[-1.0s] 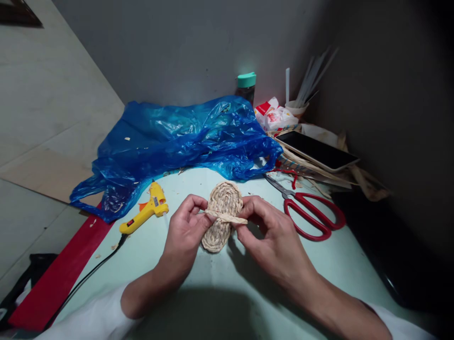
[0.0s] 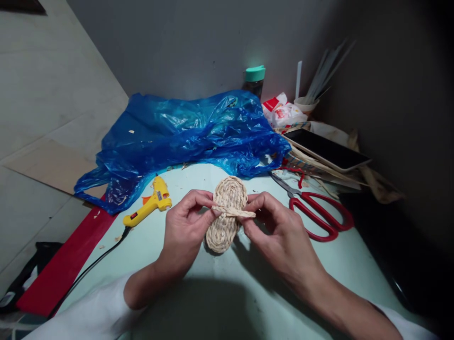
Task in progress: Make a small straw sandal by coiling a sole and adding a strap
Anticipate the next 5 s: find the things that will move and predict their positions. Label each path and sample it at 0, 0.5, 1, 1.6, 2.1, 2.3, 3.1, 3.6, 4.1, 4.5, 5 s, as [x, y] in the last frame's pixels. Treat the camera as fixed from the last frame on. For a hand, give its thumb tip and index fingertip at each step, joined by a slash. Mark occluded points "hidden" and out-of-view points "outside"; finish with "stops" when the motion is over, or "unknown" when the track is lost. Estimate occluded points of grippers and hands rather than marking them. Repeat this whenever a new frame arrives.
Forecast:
oval coiled straw sole: [226, 214] [226, 216] [222, 210] [221, 205] stops
braided straw strap: [233, 212] [232, 208] [234, 198] [235, 197] [232, 192] [233, 191] [224, 253] [225, 262] [212, 240] [205, 232] [215, 267]
red-handled scissors: [311, 206] [311, 206] [311, 206] [311, 206] [311, 206] [311, 206] [311, 206] [311, 206] [299, 204] [311, 205] [284, 271]
left hand: [220, 208]/[215, 210] [222, 207]/[214, 209] [220, 207]/[213, 210] [229, 218]/[225, 214] [236, 223]/[226, 211] [234, 221]/[227, 211] [227, 214]/[229, 209] [227, 216]/[228, 226] [211, 200]/[212, 210] [206, 197]/[206, 206] [223, 217]/[226, 225]
right hand: [246, 216]/[247, 219] [243, 214]/[241, 211] [251, 203]/[246, 200] [252, 197]/[245, 201] [245, 200]/[245, 205] [244, 201]/[235, 200] [236, 215]/[231, 223] [249, 201]/[245, 211] [308, 213]/[314, 215] [315, 222]/[322, 213] [270, 291]/[268, 244]

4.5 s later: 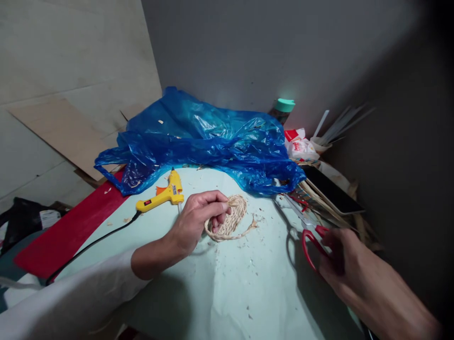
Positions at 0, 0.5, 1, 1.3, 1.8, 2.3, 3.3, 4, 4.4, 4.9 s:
braided straw strap: [223, 237] [232, 270] [246, 310] [246, 313] [248, 318] [219, 227] [220, 239] [217, 302] [254, 248] [266, 218]
red-handled scissors: [312, 236] [289, 287] [286, 313] [288, 328] [316, 330] [309, 230] [319, 238] stops
left hand: [230, 206]/[228, 214] [245, 229]/[246, 236] [257, 253]/[261, 259] [261, 269]/[261, 282] [258, 278]/[257, 287] [232, 214]/[230, 216] [238, 214]/[236, 213] [240, 272]/[258, 246] [240, 222]/[236, 211] [230, 222]/[227, 220]
right hand: [312, 252]/[319, 246] [271, 301]/[273, 261] [263, 327]/[266, 284] [281, 318]/[276, 326] [304, 313]/[306, 327] [308, 238]/[311, 231] unknown

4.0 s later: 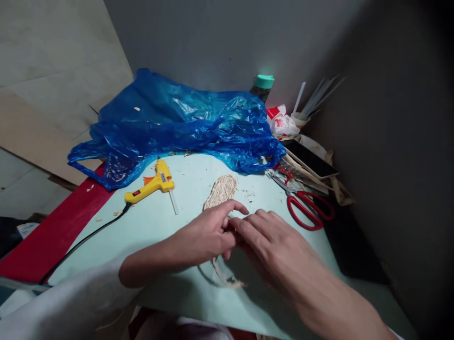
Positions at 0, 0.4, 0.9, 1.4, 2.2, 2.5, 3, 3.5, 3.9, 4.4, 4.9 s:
oval coiled straw sole: [220, 195] [220, 195] [223, 194] [229, 211] [227, 214] [224, 204] [226, 201] [225, 205] [220, 202] [214, 198] [220, 206]
braided straw strap: [216, 266] [245, 216] [254, 188] [260, 204] [242, 210] [216, 203] [212, 207] [211, 205] [220, 193] [230, 186] [237, 204]
left hand: [235, 239]/[249, 215] [230, 194]/[226, 188] [222, 199]/[220, 198] [227, 202]/[232, 201] [231, 206]/[231, 208] [233, 197]/[229, 197] [226, 193]/[221, 198] [226, 194]/[225, 200] [217, 196]/[219, 199] [220, 187]/[219, 191] [226, 196]/[225, 199]
right hand: [254, 242]/[233, 228] [249, 203]/[243, 210] [236, 185]/[237, 185] [236, 194]/[236, 201] [235, 199]/[230, 203] [233, 192]/[226, 185] [235, 191]/[225, 174] [238, 188]/[228, 173] [229, 205]/[223, 206] [235, 191]/[232, 188] [238, 191]/[234, 187]

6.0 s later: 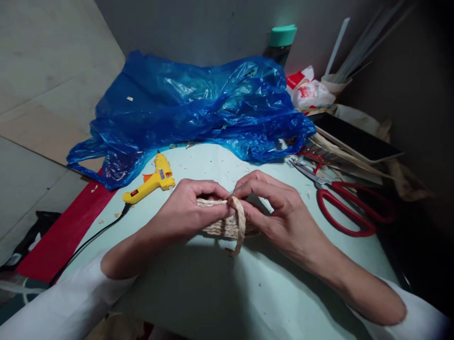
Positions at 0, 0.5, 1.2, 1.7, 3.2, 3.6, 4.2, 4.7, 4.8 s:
oval coiled straw sole: [226, 219] [222, 218] [227, 215] [228, 218] [220, 193] [219, 194] [225, 200] [216, 219] [168, 232]
braided straw strap: [241, 217] [237, 222] [232, 216] [222, 227] [212, 205] [218, 207] [216, 220] [170, 259] [146, 266]
left hand: [233, 208]/[234, 208] [228, 207]/[233, 206] [226, 204]/[230, 205] [232, 206]/[233, 205] [219, 183]/[218, 183] [215, 187]/[212, 188] [220, 195]/[215, 191] [167, 220]/[184, 222] [140, 233]/[177, 243]
right hand: [238, 202]/[236, 208] [239, 206]/[223, 209] [242, 189]/[230, 179] [226, 205]/[218, 202] [242, 197]/[237, 218] [241, 196]/[239, 220] [243, 204]/[242, 226] [228, 224]/[227, 208] [216, 225]/[212, 212]

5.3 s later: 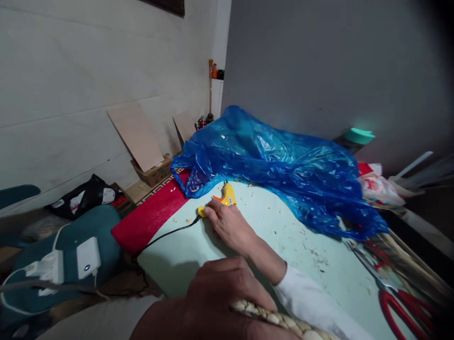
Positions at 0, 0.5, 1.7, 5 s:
oval coiled straw sole: [284, 323] [243, 247] [282, 223] [284, 231]
braided straw strap: [251, 286] [214, 272] hidden hidden
yellow hot glue gun: [223, 200] [265, 211] hidden hidden
left hand: outside [230, 233]/[243, 236] [271, 226]/[280, 232] [272, 232]/[285, 239]
right hand: [207, 206]/[205, 214] [270, 234]/[263, 237] unknown

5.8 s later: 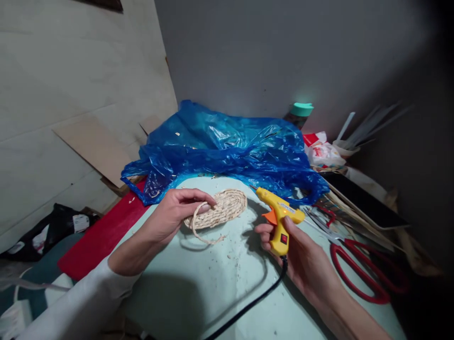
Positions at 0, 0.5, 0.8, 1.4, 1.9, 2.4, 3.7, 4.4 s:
oval coiled straw sole: [216, 210] [230, 222] [239, 234] [253, 253] [251, 261] [250, 262] [249, 265] [249, 268]
braided straw strap: [195, 228] [204, 246] [219, 256] [310, 267] [295, 271] [287, 271] [269, 283] [274, 287]
yellow hot glue gun: [281, 215] [273, 219] [264, 216] stops
left hand: [213, 207]/[215, 206] [221, 216]/[230, 221] [234, 228]/[245, 235] [250, 238]/[249, 220] [249, 244]/[252, 242] [248, 247]/[253, 246] [258, 258]/[253, 257] [251, 262]/[246, 258]
right hand: [279, 215]/[267, 222] [274, 219]/[265, 233] [286, 249]/[281, 241] [283, 239]/[281, 236] [275, 242]/[275, 239] [272, 244]/[272, 240] [255, 255]/[256, 254] [258, 264]/[254, 261]

